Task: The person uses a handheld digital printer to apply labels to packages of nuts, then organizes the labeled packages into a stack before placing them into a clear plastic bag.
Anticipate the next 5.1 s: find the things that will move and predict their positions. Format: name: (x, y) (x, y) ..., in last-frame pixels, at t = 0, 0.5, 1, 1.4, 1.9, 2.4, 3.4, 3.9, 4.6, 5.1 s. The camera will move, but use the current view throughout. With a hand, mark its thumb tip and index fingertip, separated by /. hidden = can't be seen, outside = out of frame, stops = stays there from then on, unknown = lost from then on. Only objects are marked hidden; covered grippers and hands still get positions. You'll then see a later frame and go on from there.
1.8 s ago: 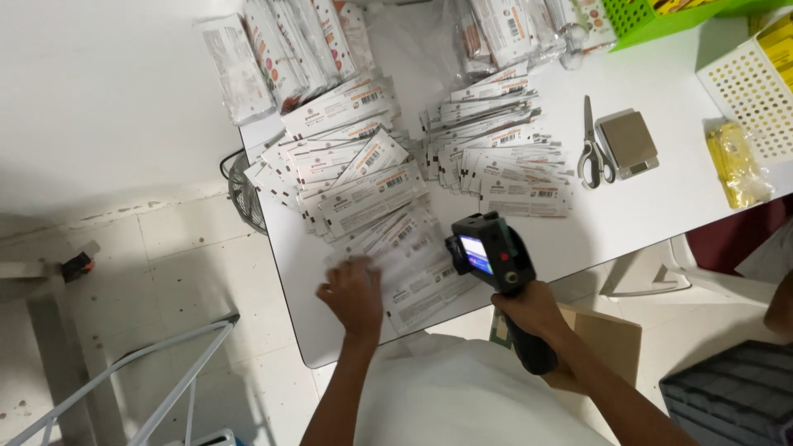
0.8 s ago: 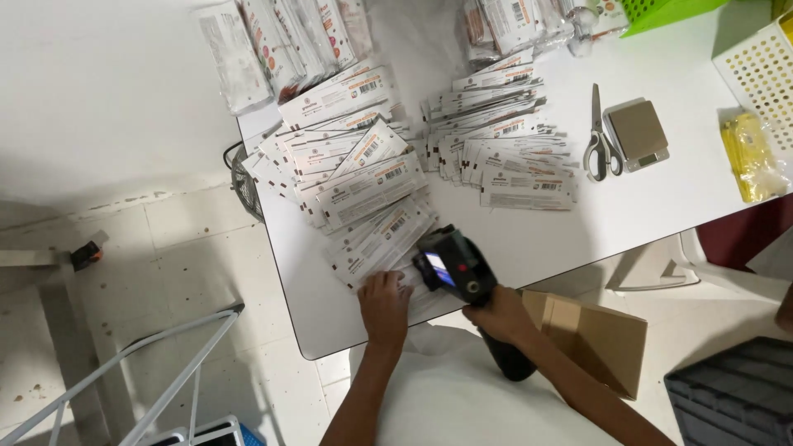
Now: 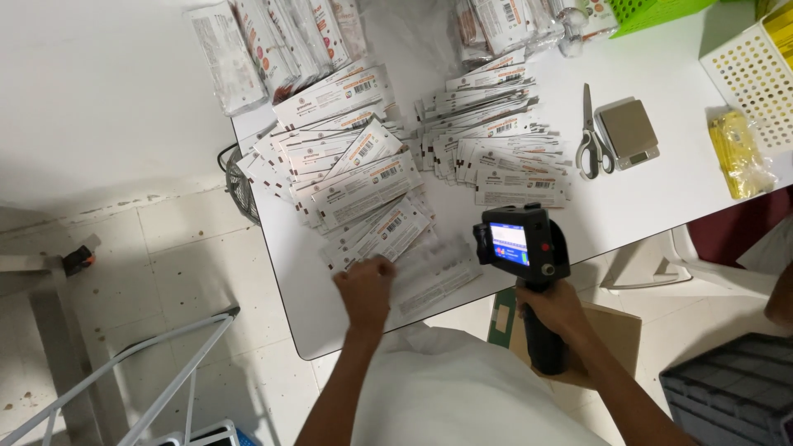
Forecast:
black handheld printer: (532, 266) (470, 279) (501, 271) (479, 273) (539, 260) (494, 229) (500, 183) stops
stack of white and orange pouches: (353, 186) (353, 186) (353, 186) (353, 186) (353, 186) (351, 171) (370, 194) (369, 205) (447, 253) (544, 234)
left hand: (391, 273)/(388, 269) (405, 284)/(398, 280) (390, 270)/(382, 259) (407, 282)/(404, 276) (401, 280)/(403, 279) (375, 240)/(356, 218) (364, 140)/(321, 139) (379, 216)/(353, 184) (415, 199)/(439, 99) (570, 259)/(558, 207)
right hand: (508, 288)/(519, 304) (463, 305)/(474, 313) (488, 300)/(497, 303) (471, 297)/(484, 302) (517, 286)/(517, 279) (470, 248)/(474, 248) (406, 216)/(420, 204) (386, 222)/(425, 200) (465, 270)/(460, 251) (568, 249)/(555, 228)

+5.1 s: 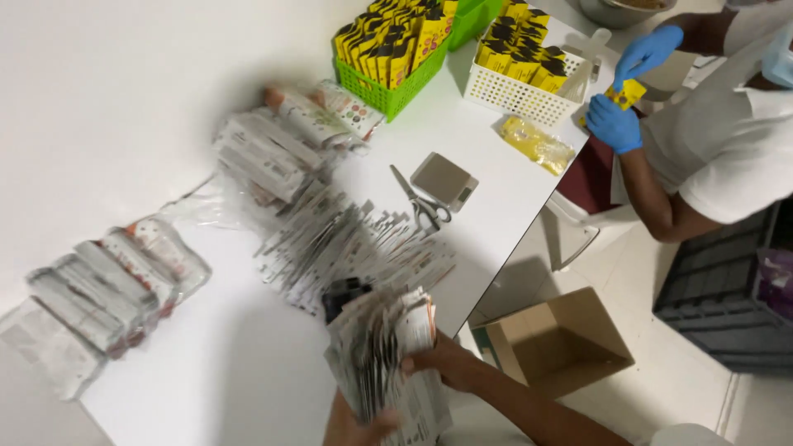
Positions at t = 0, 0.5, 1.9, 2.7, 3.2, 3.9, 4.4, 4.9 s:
stack of white and orange pouches: (387, 362) (437, 281) (409, 298) (411, 279) (425, 255) (430, 273) (414, 261) (421, 296)
yellow pouch: (622, 97) (622, 97) (502, 188) (508, 186) (493, 175) stops
left hand: (387, 405)/(367, 348) (461, 278)/(415, 262) (434, 297)/(393, 285) (439, 278)/(388, 274) (454, 240)/(407, 251) (372, 232)/(357, 209) (446, 300)/(408, 283) (404, 303)/(361, 272)
right hand: (404, 371)/(395, 347) (519, 195)/(535, 179) (479, 128)/(497, 160) (493, 142)/(495, 169) (460, 137)/(462, 107) (435, 245)/(426, 250) (418, 244)/(404, 231) (423, 301)/(400, 283)

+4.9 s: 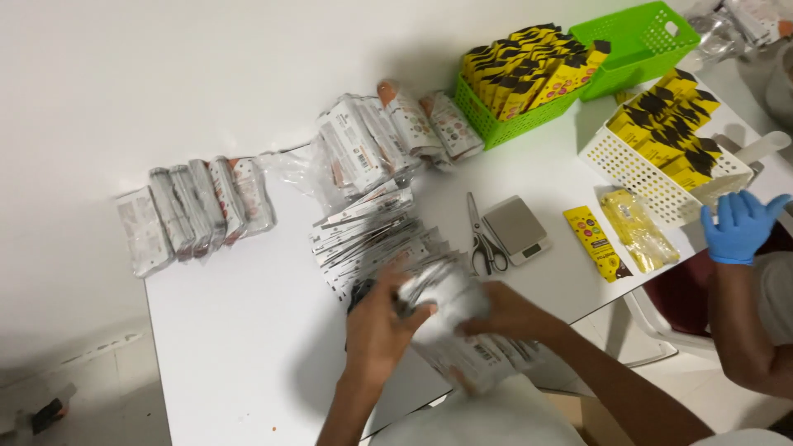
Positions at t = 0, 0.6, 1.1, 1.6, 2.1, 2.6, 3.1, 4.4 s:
black handheld printer: (357, 304) (357, 304) (357, 304) (357, 304) (357, 304) (357, 304) (357, 304) (365, 326)
stack of white and orange pouches: (461, 325) (464, 296) (497, 293) (457, 265) (514, 266) (526, 197) (496, 294) (527, 258)
clear plastic bag: hidden hidden (325, 195) (396, 229) (449, 244) (453, 234) (441, 226) (523, 247)
left hand: (439, 325)/(413, 274) (492, 361)/(461, 327) (338, 203)/(315, 209) (387, 220)/(396, 231) (452, 287)/(427, 242) (441, 266)/(436, 252) (442, 248)/(445, 247) (431, 320)/(398, 299)
right hand: (459, 332)/(446, 303) (436, 310)/(444, 280) (473, 289)/(475, 278) (442, 288)/(430, 258) (509, 263)/(464, 216) (507, 199)/(508, 172) (483, 316)/(467, 289) (515, 289)/(546, 254)

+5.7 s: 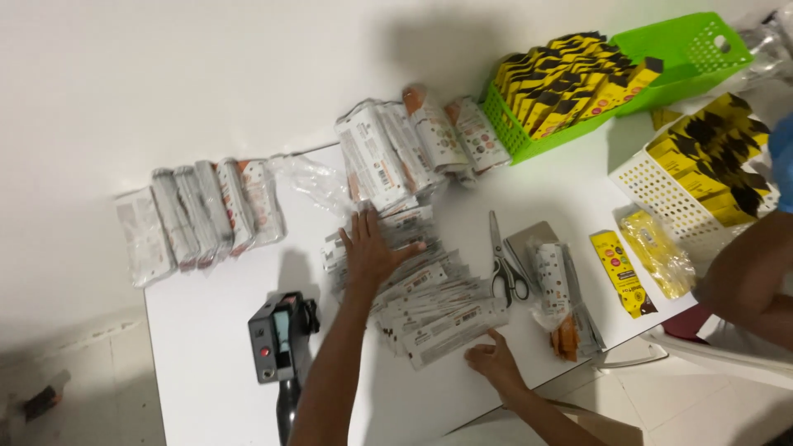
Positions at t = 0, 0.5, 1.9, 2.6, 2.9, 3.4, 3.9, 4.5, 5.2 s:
stack of white and orange pouches: (415, 287) (447, 317) (487, 416) (486, 340) (472, 370) (478, 397) (468, 336) (471, 286) (480, 350)
clear plastic bag: (316, 182) (316, 182) (316, 182) (316, 182) (316, 182) (316, 182) (316, 182) (279, 139) (374, 283)
left hand: (420, 246)/(370, 214) (470, 330)/(422, 287) (492, 321)/(498, 322) (482, 364)/(435, 307) (422, 361)/(430, 332) (486, 402)/(467, 370) (477, 372)/(464, 361) (270, 168)/(276, 166) (410, 321)/(418, 321)
right hand: (465, 349)/(489, 333) (457, 321)/(480, 297) (471, 355)/(457, 348) (473, 319)/(458, 300) (451, 364)/(490, 282) (467, 359)/(461, 333) (451, 333)/(465, 307) (459, 309)/(461, 301) (462, 344)/(453, 337)

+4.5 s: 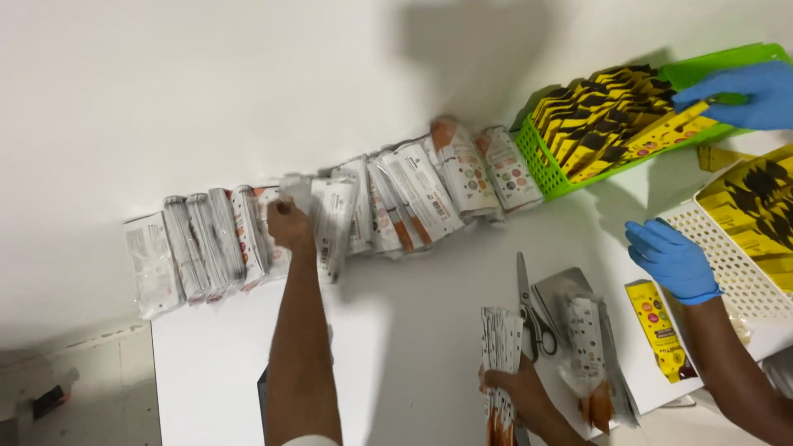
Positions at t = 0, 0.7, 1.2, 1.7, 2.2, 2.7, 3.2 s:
stack of white and orange pouches: (501, 372) (504, 429) outside outside outside outside (548, 422)
clear plastic bag: (297, 198) (394, 356) (398, 348) (445, 369) (439, 374) (501, 414) (538, 399)
left hand: (285, 204)/(292, 201) (428, 387)/(436, 387) (416, 374)/(425, 366) (443, 387)/(452, 384) (461, 399)/(467, 387) outside/(524, 440) (454, 434)/(455, 425)
right hand: (481, 377)/(483, 364) (483, 417)/(472, 402) (486, 442)/(470, 393) outside/(466, 401) outside/(475, 385) outside/(521, 417) (485, 301)/(500, 278)

